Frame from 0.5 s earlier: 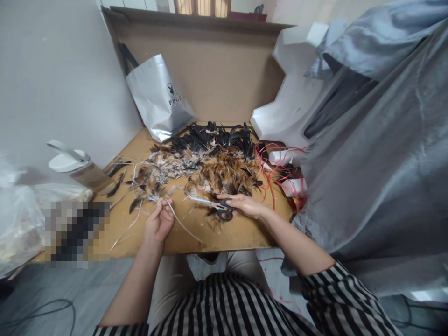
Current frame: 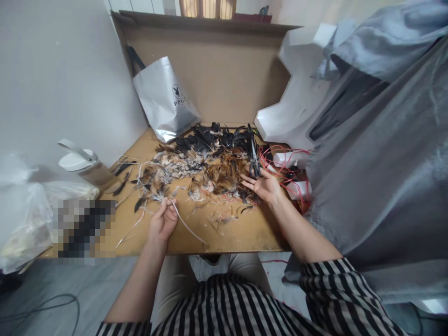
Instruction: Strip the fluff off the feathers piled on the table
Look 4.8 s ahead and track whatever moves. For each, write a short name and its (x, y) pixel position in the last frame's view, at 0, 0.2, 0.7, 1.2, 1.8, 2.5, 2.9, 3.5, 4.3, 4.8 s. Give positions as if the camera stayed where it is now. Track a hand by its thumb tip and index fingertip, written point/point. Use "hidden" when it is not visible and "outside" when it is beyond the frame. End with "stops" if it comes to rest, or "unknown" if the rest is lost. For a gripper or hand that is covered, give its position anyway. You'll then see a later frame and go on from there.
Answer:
black-handled scissors: (254, 161) (232, 171) (239, 158) (207, 168) (225, 160) (216, 180) (206, 183) (209, 181) (207, 184) (197, 198)
small bunch of brown feathers: (158, 187) (158, 187) (159, 187) (158, 186) (164, 170) (151, 170) (152, 169) (152, 169) (159, 168) (152, 169)
white string: (186, 224) (186, 225) (187, 226) (186, 226) (189, 184) (181, 175) (182, 175) (182, 175) (187, 179) (182, 176)
pile of brown feathers: (227, 175) (235, 172) (242, 170) stops
left hand: (167, 203)/(166, 200) (167, 203)/(166, 200) (168, 202)/(166, 199) (167, 202)/(166, 199) (175, 177)/(175, 175) (163, 177)/(162, 175) (162, 177)/(161, 177) (161, 177)/(160, 177) (169, 177)/(167, 180) (162, 176)/(160, 178)
right hand: (259, 169)/(255, 168) (236, 179)/(229, 179) (244, 166)/(238, 168) (214, 172)/(208, 175) (231, 166)/(226, 166) (222, 180)/(220, 181) (214, 195)/(207, 181) (215, 188)/(208, 185) (211, 194)/(202, 184) (198, 205)/(194, 199)

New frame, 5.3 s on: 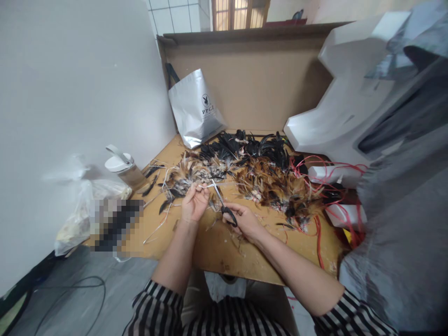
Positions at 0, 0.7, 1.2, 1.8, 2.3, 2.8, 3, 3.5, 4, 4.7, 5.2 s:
black-handled scissors: (223, 205) (226, 204) (229, 212) (231, 208) (228, 205) (230, 205) (231, 205) (262, 180) (251, 209) (257, 211) (266, 212)
small bunch of brown feathers: (189, 174) (192, 172) (201, 176) (203, 175) (212, 173) (214, 174) (215, 174) (192, 171) (175, 175) (177, 177) (178, 181)
left hand: (196, 185)/(196, 186) (201, 187)/(200, 190) (208, 193)/(206, 198) (209, 191)/(211, 194) (214, 191)/(216, 194) (216, 192)/(218, 196) (218, 193)/(219, 198) (200, 184)/(199, 187) (188, 185)/(188, 185) (188, 188)/(188, 190) (188, 192)/(188, 191)
right hand: (223, 215)/(220, 206) (226, 214)/(222, 204) (241, 215)/(222, 218) (240, 211)/(224, 213) (231, 211)/(221, 205) (231, 207)/(225, 205) (232, 206)/(224, 205) (262, 185)/(257, 179) (252, 215)/(256, 211) (258, 224)/(259, 215) (274, 220)/(267, 215)

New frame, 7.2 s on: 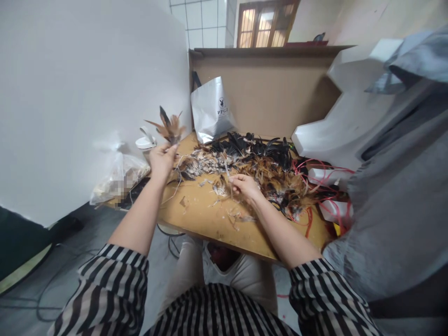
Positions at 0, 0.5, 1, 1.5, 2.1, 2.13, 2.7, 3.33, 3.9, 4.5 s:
white string: (228, 175) (232, 166) (226, 180) (230, 184) (228, 180) (228, 180) (229, 179) (229, 173) (234, 169) (236, 170)

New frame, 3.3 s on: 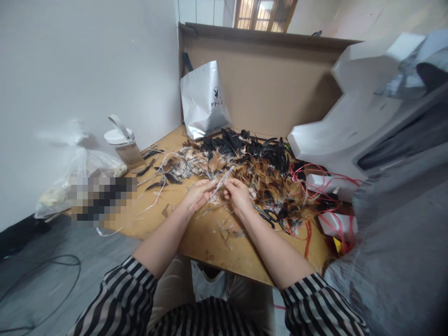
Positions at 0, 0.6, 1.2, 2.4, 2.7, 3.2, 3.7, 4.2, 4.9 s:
small bunch of brown feathers: (212, 169) (215, 170) (216, 170) (217, 173) (217, 172) (219, 173) (215, 171) (196, 166) (178, 168)
white string: (223, 179) (228, 175) (231, 175) (228, 176) (225, 177) (224, 182) (221, 183) (228, 183) (222, 194)
left hand: (216, 184)/(216, 184) (218, 185)/(220, 185) (218, 185)/(219, 184) (219, 187)/(220, 187) (218, 186)/(219, 185) (220, 187)/(221, 188) (217, 184)/(216, 186) (200, 177)/(199, 178) (177, 180)/(171, 183)
right hand: (224, 181)/(225, 184) (223, 182)/(224, 184) (223, 181)/(224, 185) (223, 183)/(225, 185) (224, 183)/(223, 183) (224, 184)/(224, 185) (223, 184)/(223, 185) (240, 177)/(242, 175) (228, 183)/(230, 184)

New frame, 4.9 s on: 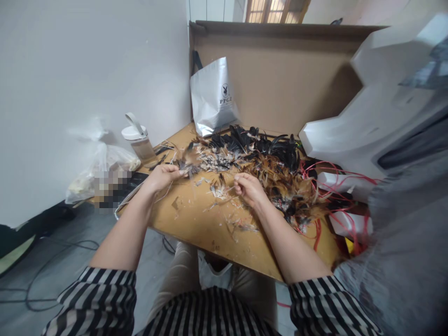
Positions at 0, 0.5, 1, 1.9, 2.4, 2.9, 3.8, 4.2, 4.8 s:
small bunch of brown feathers: (188, 162) (197, 155) (231, 165) (232, 172) (230, 182) (245, 182) (229, 184) (244, 185) (235, 170)
white string: (230, 189) (229, 186) (232, 178) (228, 181) hidden hidden hidden hidden (236, 183)
left hand: (186, 174)/(181, 177) (199, 169)/(200, 171) (231, 177)/(227, 181) (230, 182)/(227, 186) (230, 193)/(229, 196) (238, 192)/(237, 195) (228, 188)/(230, 191) (236, 188)/(237, 191) (229, 182)/(229, 185)
right hand: (236, 178)/(237, 179) (233, 180)/(234, 182) (237, 181)/(235, 182) (237, 180)/(234, 182) (232, 187)/(235, 189) (240, 184)/(240, 186) (232, 187)/(232, 190) (240, 183)/(240, 184) (238, 179)/(239, 181)

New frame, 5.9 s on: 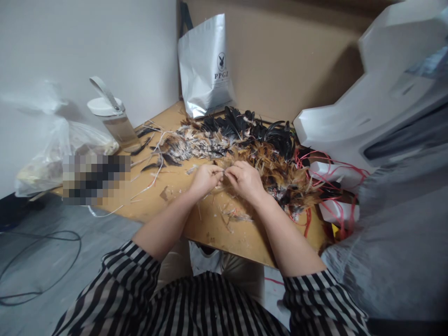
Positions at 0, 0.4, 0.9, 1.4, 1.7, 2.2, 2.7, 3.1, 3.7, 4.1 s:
small bunch of brown feathers: (227, 166) (240, 161) (223, 153) (221, 150) (222, 150) (228, 155) (231, 159) (231, 159) (238, 161) (235, 162)
white string: (235, 176) (236, 177) (225, 169) (224, 165) (224, 166) (226, 167) (227, 170) (227, 171) (234, 171) (233, 171)
left hand: (225, 175)/(225, 178) (231, 175)/(231, 179) (221, 167)/(222, 166) (220, 165)/(220, 164) (222, 166)/(222, 165) (226, 170)/(226, 167) (228, 172)/(225, 168) (229, 172)/(227, 170) (230, 175)/(233, 172) (233, 180)/(237, 175)
right hand: (228, 173)/(226, 177) (236, 172)/(236, 172) (228, 169)/(227, 171) (231, 167)/(229, 166) (228, 170)/(231, 162) (231, 167)/(228, 169) (230, 166)/(229, 169) (230, 168)/(229, 170) (237, 165)/(238, 169) (233, 169)/(233, 171)

